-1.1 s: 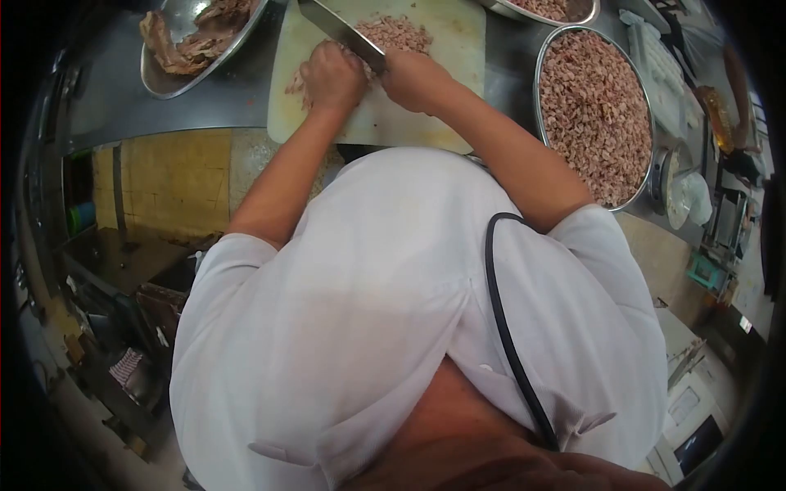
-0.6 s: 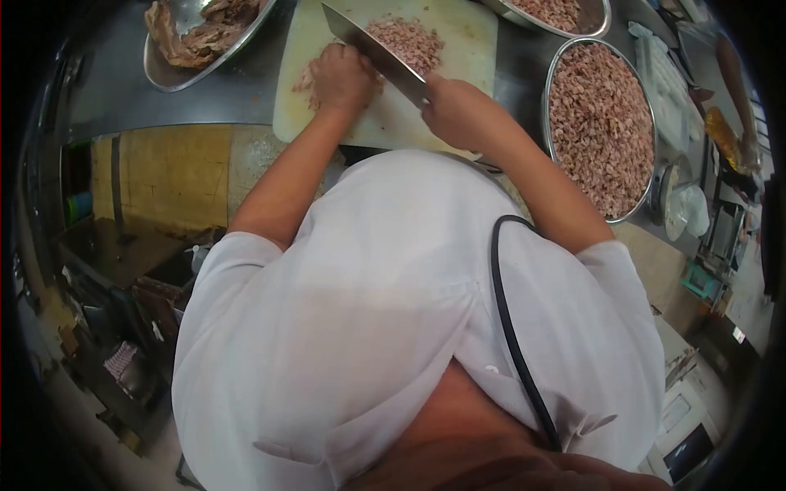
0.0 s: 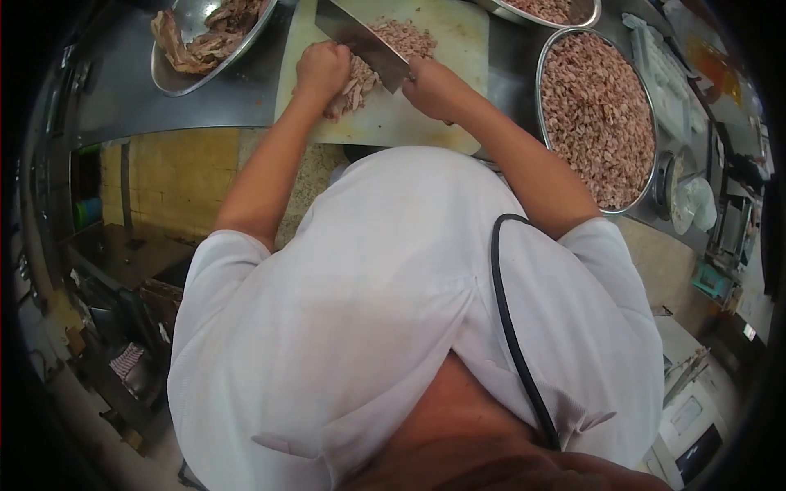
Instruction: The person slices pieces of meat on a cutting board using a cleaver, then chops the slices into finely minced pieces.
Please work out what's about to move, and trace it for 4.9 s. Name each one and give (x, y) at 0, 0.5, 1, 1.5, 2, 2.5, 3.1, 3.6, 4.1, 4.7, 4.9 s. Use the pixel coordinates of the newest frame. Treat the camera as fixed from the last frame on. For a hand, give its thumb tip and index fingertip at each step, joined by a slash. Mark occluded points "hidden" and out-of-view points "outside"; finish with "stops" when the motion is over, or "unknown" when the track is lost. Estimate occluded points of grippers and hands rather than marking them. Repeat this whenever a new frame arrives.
steel cleaver: (365, 44) (376, 63) (352, 48) (355, 58) (366, 51) (338, 52) (369, 71) (327, 46) (363, 70) (360, 57) (360, 70)
left hand: (341, 48)/(336, 55) (350, 59)/(339, 57) (343, 60)/(334, 58) (347, 61)/(339, 60) (342, 59)/(334, 62) (342, 62)/(336, 63) (336, 61)/(331, 64) (336, 60)/(331, 63) (333, 62)/(328, 67) (328, 71)/(323, 74) (328, 70)/(323, 72)
right hand: (410, 87)/(416, 84) (440, 114)/(443, 107) (400, 85)/(405, 80) (410, 104)/(413, 97) (413, 94)/(422, 88) (390, 93)/(392, 87) (430, 121)/(442, 112) (375, 86)/(382, 78) (422, 117)/(434, 110) (408, 97)/(416, 90) (420, 113)/(433, 107)

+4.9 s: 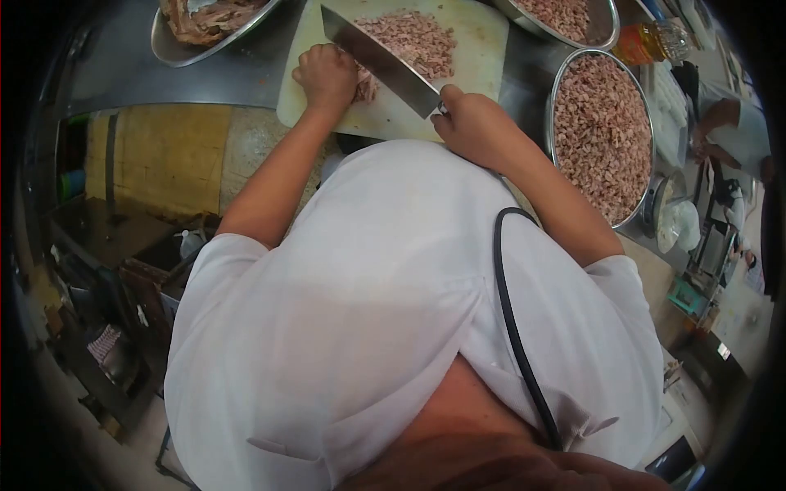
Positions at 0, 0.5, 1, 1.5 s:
steel cleaver: (383, 61) (345, 41) (381, 68) (344, 44)
right hand: (440, 115)/(452, 109) (394, 85)/(401, 76) (447, 123)/(452, 114) (392, 87)/(399, 80)

